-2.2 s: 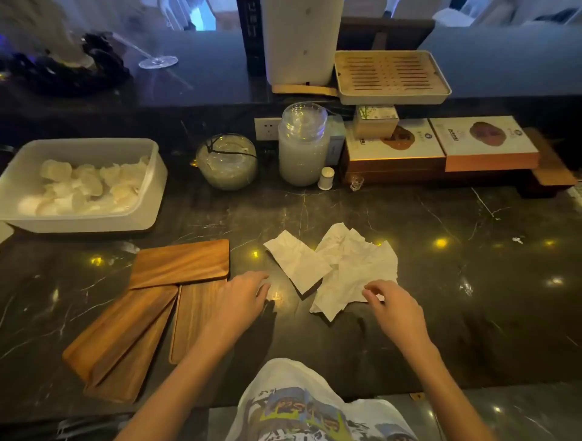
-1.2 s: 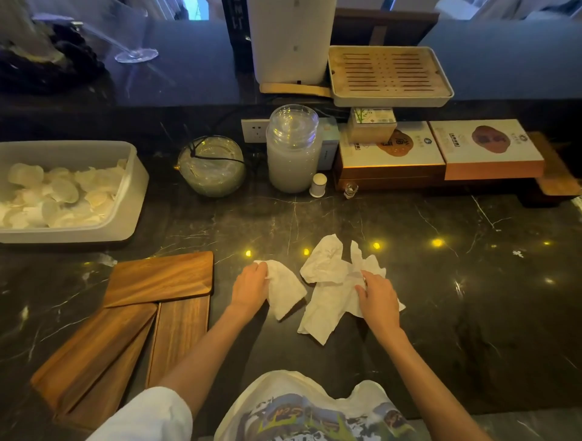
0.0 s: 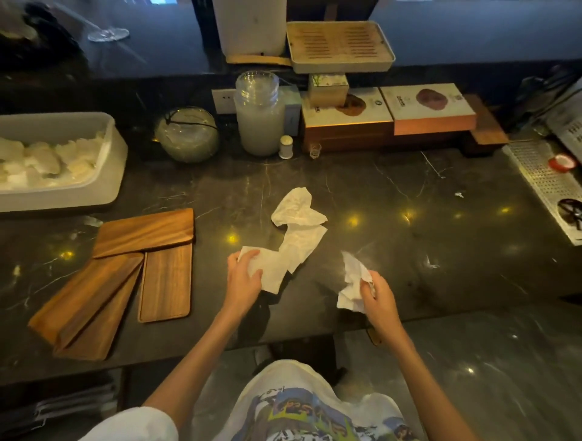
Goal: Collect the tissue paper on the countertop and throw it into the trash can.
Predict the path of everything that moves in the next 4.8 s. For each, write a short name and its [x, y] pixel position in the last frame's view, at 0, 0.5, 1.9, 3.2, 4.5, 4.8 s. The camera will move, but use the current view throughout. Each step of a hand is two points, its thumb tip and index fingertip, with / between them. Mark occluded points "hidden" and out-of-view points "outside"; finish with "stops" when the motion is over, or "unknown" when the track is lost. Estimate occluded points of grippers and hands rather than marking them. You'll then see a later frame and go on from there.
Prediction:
white tissue: [265, 268] [325, 330] [286, 384] [306, 359] stops
white tissue: [354, 284] [395, 329] [331, 368] [314, 354] stops
left hand: [260, 270]/[257, 251] [323, 335]/[307, 333] [288, 385]/[282, 374] [314, 382]/[300, 363] [303, 396]/[282, 358] [312, 305]/[290, 284]
right hand: [364, 282]/[356, 276] [402, 319]/[396, 313] [333, 370]/[332, 364] [325, 384]/[327, 354] [378, 403]/[387, 350] [376, 310]/[379, 271]

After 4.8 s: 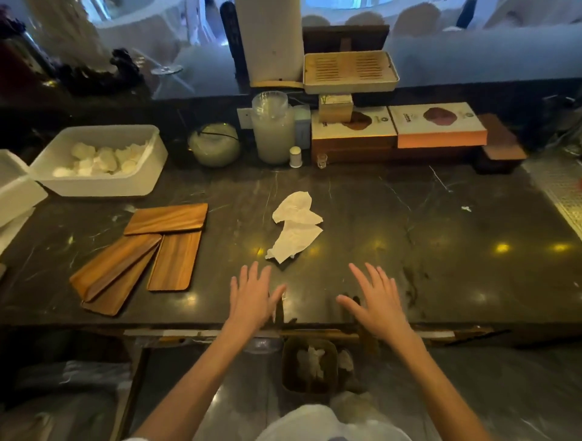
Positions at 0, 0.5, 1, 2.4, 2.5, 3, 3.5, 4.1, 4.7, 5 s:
white tissue: [293, 242] [293, 242] [305, 237] [311, 268] [316, 271] [293, 300] [239, 431] outside outside [287, 407]
white tissue: [296, 209] [296, 209] [294, 215] [374, 254] [381, 263] [363, 298] [322, 390] [390, 423] [366, 420] [329, 397]
left hand: [284, 284]/[269, 265] [290, 234]/[278, 220] [290, 247]/[300, 231] [307, 256]/[313, 248] [312, 259]/[320, 252] [290, 311]/[288, 287] [229, 440]/[239, 416] outside outside [282, 415]/[287, 400]
right hand: [341, 294]/[353, 262] [325, 216]/[327, 199] [308, 206]/[278, 201] [379, 253]/[379, 245] [388, 261]/[382, 251] [379, 316]/[362, 296] [319, 425]/[307, 394] outside/[384, 440] outside/[351, 437] [319, 407]/[313, 394]

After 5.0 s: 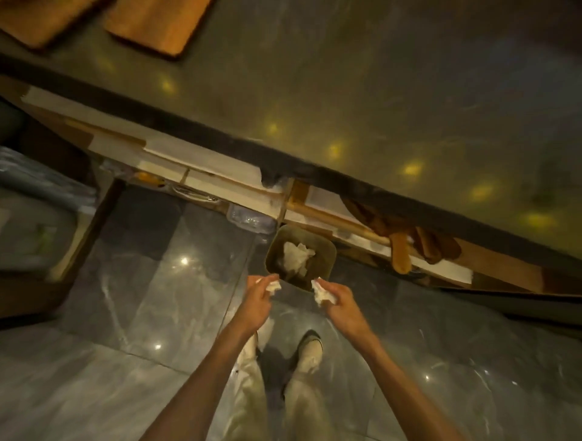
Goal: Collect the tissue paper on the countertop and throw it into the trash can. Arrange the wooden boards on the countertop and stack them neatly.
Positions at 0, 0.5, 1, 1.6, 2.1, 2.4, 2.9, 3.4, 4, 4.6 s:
white tissue: [273, 286] [284, 267] [293, 264] [293, 264] [293, 264] [293, 264] hidden hidden hidden hidden
white tissue: [323, 293] [321, 275] [307, 267] [307, 267] [307, 267] [307, 267] hidden hidden hidden hidden
left hand: [268, 292]/[278, 279] [280, 272]/[286, 265] [286, 278]/[288, 268] [260, 298]/[251, 267] [351, 369]/[326, 298] [300, 338]/[282, 268] outside outside outside outside
right hand: [321, 299]/[317, 282] [311, 278]/[314, 269] [297, 283]/[311, 268] [351, 322]/[366, 271] [536, 382]/[525, 300] [508, 367]/[498, 272] [103, 189]/[146, 111] [62, 55]/[112, 10] outside outside

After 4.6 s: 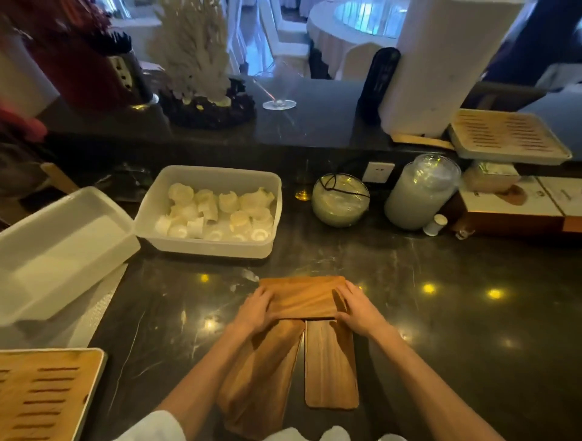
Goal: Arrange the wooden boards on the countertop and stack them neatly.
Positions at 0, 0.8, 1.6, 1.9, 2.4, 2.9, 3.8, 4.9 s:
rectangular wooden board: [303, 297] [318, 285] [458, 335] [471, 362] [452, 395] [458, 399] [453, 401] [461, 399]
rectangular wooden board: [259, 359] [259, 359] [259, 359] [259, 359] [259, 359] [259, 359] [259, 359] [249, 352]
left hand: [283, 313]/[278, 293] [294, 289]/[296, 274] [402, 319]/[401, 316] [416, 352]/[413, 344] [393, 389]/[385, 367] [397, 389]/[386, 374] [393, 394]/[386, 376] [239, 404]/[228, 354]
right hand: [333, 314]/[337, 283] [349, 294]/[341, 275] [508, 323]/[504, 308] [522, 366]/[516, 349] [507, 399]/[500, 385] [508, 402]/[504, 386] [488, 389]/[483, 370] [287, 346]/[259, 322]

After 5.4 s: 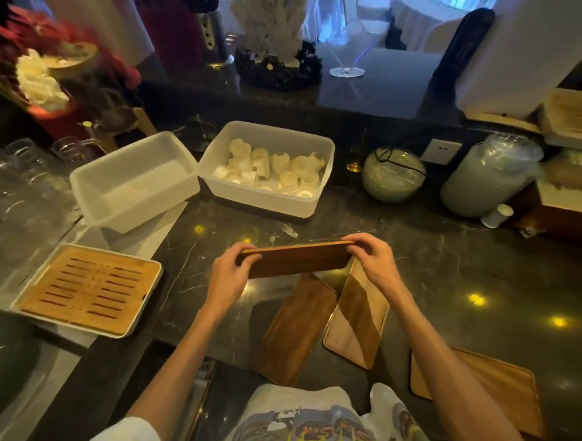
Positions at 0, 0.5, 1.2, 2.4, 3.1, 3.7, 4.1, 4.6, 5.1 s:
rectangular wooden board: [297, 259] [421, 320] [490, 395] [481, 382] [483, 390] [483, 390] [483, 390] [483, 390] hidden
rectangular wooden board: [358, 314] [358, 314] [358, 314] [358, 314] [358, 314] [360, 314] [394, 309] [481, 372] [485, 385]
left hand: [257, 254]/[258, 249] [369, 294]/[365, 287] [421, 363]/[423, 350] [419, 357]/[419, 347] [368, 322]/[364, 326] [338, 346]/[322, 349] [349, 335]/[337, 323] [426, 349]/[420, 330] [426, 357]/[422, 341]
right hand: [349, 246]/[342, 239] [472, 320]/[466, 313] [559, 404]/[551, 384] [537, 392]/[535, 382] [491, 322]/[491, 308] [375, 275]/[373, 264] [430, 274]/[426, 266] [539, 387]/[541, 378] [553, 403]/[542, 390]

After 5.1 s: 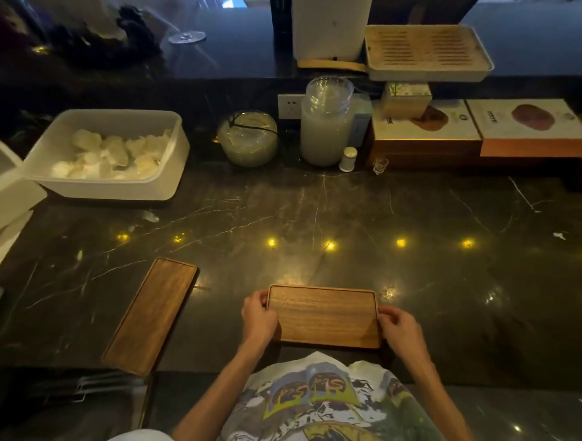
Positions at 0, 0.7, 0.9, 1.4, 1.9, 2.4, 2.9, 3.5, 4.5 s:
rectangular wooden board: [324, 316] [323, 316] [323, 313] [313, 295] [312, 297] [307, 293] [307, 293] [307, 293] hidden
rectangular wooden board: [150, 316] [150, 316] [150, 316] [150, 316] [150, 316] [150, 316] [143, 321] [211, 277] [312, 296]
left hand: [274, 306]/[272, 293] [280, 311]/[284, 301] [279, 309]/[285, 302] [272, 295]/[274, 289] [271, 296]/[273, 285] [192, 316]/[153, 296] [126, 356]/[108, 360] [158, 294]/[150, 278] [272, 298]/[273, 283]
right hand: [381, 315]/[377, 307] [385, 298]/[363, 304] [381, 295]/[363, 302] [366, 275]/[347, 281] [352, 284]/[355, 275] [228, 288]/[226, 265] [154, 292]/[155, 267] [254, 251]/[258, 237] [359, 294]/[358, 277]

